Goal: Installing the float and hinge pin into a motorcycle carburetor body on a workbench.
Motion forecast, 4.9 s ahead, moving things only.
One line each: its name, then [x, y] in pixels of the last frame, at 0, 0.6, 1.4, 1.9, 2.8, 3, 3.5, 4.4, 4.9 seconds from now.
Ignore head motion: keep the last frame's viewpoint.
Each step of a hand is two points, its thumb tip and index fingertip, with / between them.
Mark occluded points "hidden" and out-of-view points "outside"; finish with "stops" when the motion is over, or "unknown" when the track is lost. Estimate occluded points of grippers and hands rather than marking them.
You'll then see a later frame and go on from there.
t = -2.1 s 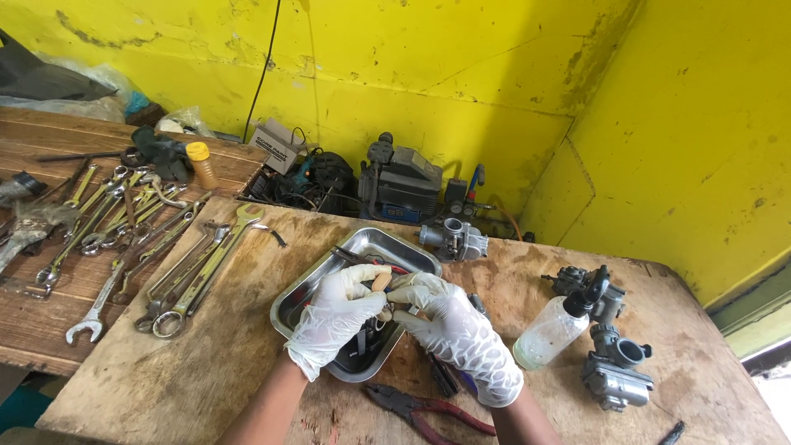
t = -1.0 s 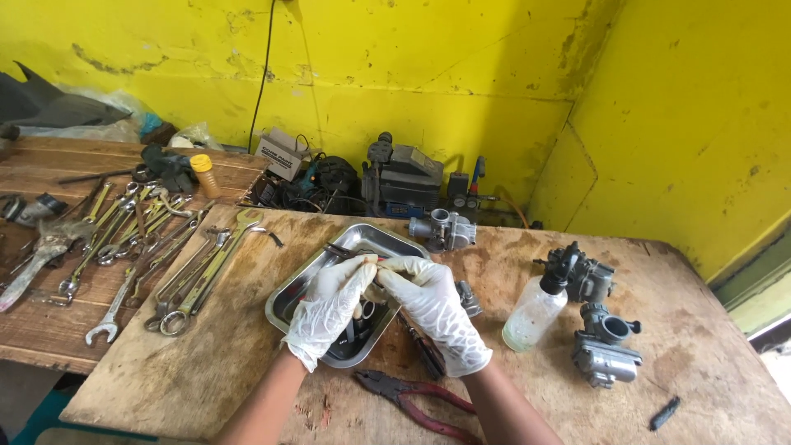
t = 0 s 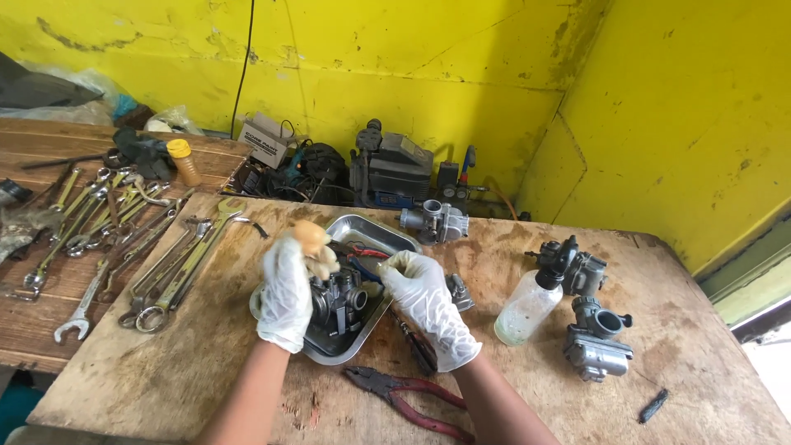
tan twin carburetor float: [314, 246] [321, 254] [291, 263] [258, 253] [290, 250] [300, 255] [296, 252] [302, 254] [300, 246]
open grey carburetor body: [339, 303] [339, 303] [339, 303] [314, 304] [312, 304] [314, 304] [316, 304] [325, 303] [321, 292]
left hand: [295, 234]/[327, 244] [306, 242]/[328, 256] [296, 260]/[304, 259] [255, 249]/[284, 250] [279, 251]/[292, 252] [290, 244]/[286, 247] [294, 247]/[291, 246] [298, 251]/[295, 245] [292, 240]/[299, 239]
right hand: [380, 270]/[379, 272] [361, 281]/[361, 284] [355, 283]/[354, 287] [350, 281]/[349, 287] [347, 272]/[345, 279] [350, 275]/[349, 282] [352, 270]/[351, 274] [340, 268]/[338, 271] [330, 268]/[326, 273]

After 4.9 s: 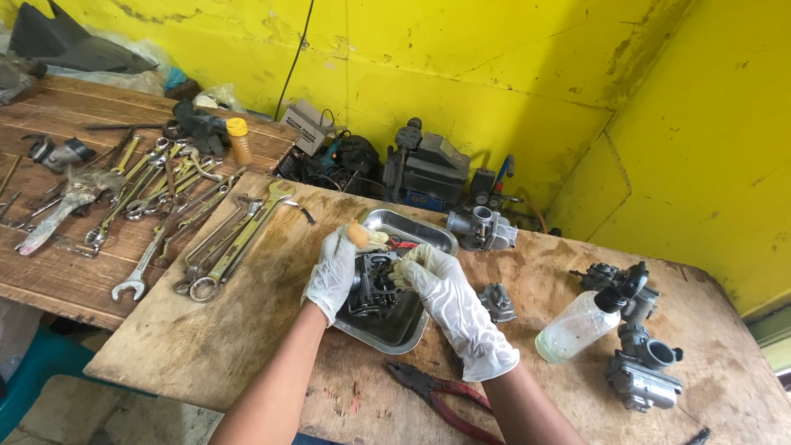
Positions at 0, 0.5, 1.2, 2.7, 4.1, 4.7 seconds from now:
tan twin carburetor float: [357, 236] [356, 239] [374, 243] stops
open grey carburetor body: [373, 284] [376, 281] [384, 289] stops
left hand: [354, 230]/[355, 229] [357, 232]/[356, 230] [370, 231]/[370, 227] [374, 249]/[362, 231] [376, 242]/[367, 233] [375, 242]/[370, 227]
right hand: [392, 262]/[387, 267] [405, 266]/[405, 265] [399, 276]/[400, 267] [408, 285]/[412, 268] [411, 268]/[398, 251] [407, 265]/[395, 241]

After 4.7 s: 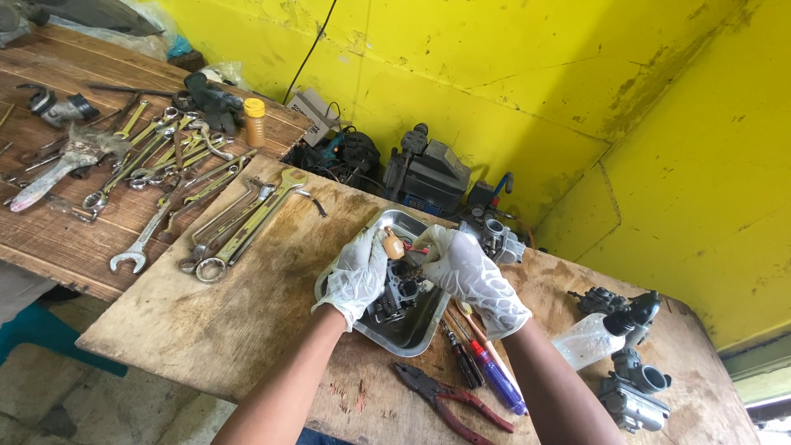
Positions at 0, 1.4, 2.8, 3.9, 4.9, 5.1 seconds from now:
tan twin carburetor float: [392, 246] [390, 246] [393, 248] [394, 250] [435, 262] [432, 271]
left hand: [391, 243]/[386, 227] [383, 240]/[380, 230] [395, 246]/[386, 223] [389, 239]/[390, 229] [407, 241]/[399, 237] [407, 239]/[404, 241]
right hand: [421, 269]/[412, 244] [422, 272]/[420, 249] [418, 273]/[416, 247] [420, 254]/[421, 238] [430, 272]/[441, 234] [422, 285]/[429, 248]

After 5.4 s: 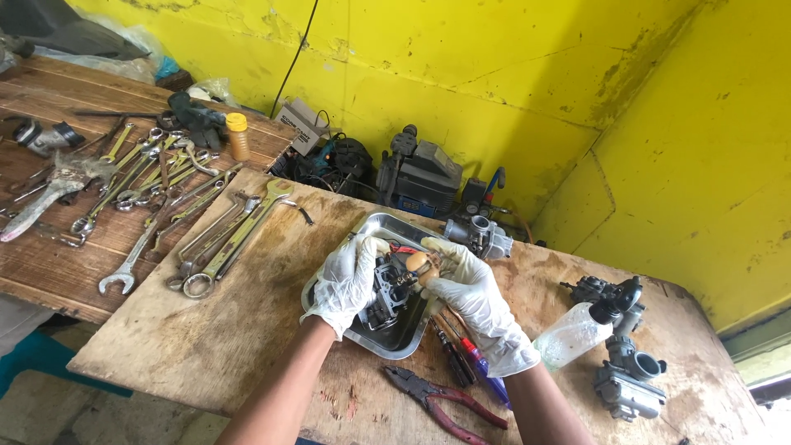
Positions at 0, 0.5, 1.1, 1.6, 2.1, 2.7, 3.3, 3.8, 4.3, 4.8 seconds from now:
tan twin carburetor float: [421, 268] [430, 270] [425, 277] [402, 285] [404, 285] [407, 284] [408, 283] [401, 285] [405, 282] [408, 284]
left hand: [379, 246]/[383, 253] [375, 244]/[391, 256] [373, 241]/[388, 255] [374, 241]/[392, 255] [373, 241]/[391, 256] [371, 242]/[387, 253] [373, 243]/[386, 253] [386, 251]/[387, 255] [413, 297]/[403, 265] [412, 304]/[406, 268]
right hand: [417, 284]/[424, 246] [433, 269]/[431, 261] [431, 274]/[427, 268] [403, 284]/[395, 266] [401, 278]/[388, 260] [412, 294]/[394, 260] [394, 311]/[393, 260] [391, 314]/[392, 259] [397, 310]/[401, 256] [413, 290]/[407, 258]

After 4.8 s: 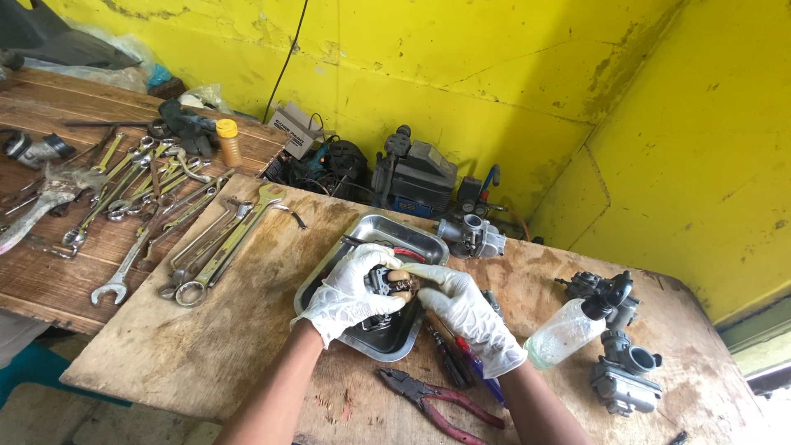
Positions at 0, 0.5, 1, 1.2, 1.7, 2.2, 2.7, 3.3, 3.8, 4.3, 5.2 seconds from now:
left hand: [405, 304]/[397, 268] [404, 306]/[399, 269] [405, 303]/[392, 272] [407, 299]/[392, 272] [411, 299]/[396, 273] [414, 300]/[399, 273] [411, 305]/[405, 271] [413, 313]/[405, 265] [414, 322]/[408, 264] [410, 297]/[408, 259] [415, 309]/[408, 272]
right hand: [405, 291]/[398, 259] [419, 282]/[419, 262] [412, 287]/[413, 268] [413, 285]/[414, 273] [412, 285]/[409, 278] [414, 283]/[412, 280] [411, 283]/[411, 283] [409, 284]/[411, 289] [411, 284]/[413, 290] [410, 284]/[412, 289] [407, 291]/[408, 292]

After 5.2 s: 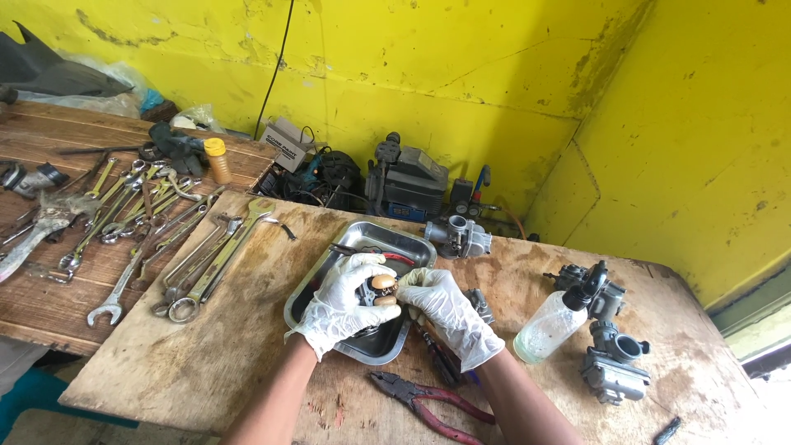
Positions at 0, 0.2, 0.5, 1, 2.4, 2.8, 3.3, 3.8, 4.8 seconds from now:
tan twin carburetor float: [384, 290] [383, 291] [388, 289] [403, 275] [383, 292] stops
right hand: [393, 294]/[395, 295] [397, 292]/[397, 293] [401, 284]/[401, 285] [416, 273]/[420, 271] [399, 287]/[397, 288] [396, 284]/[395, 286] [399, 290]/[397, 292] [399, 287]/[397, 291] [394, 286]/[396, 290]

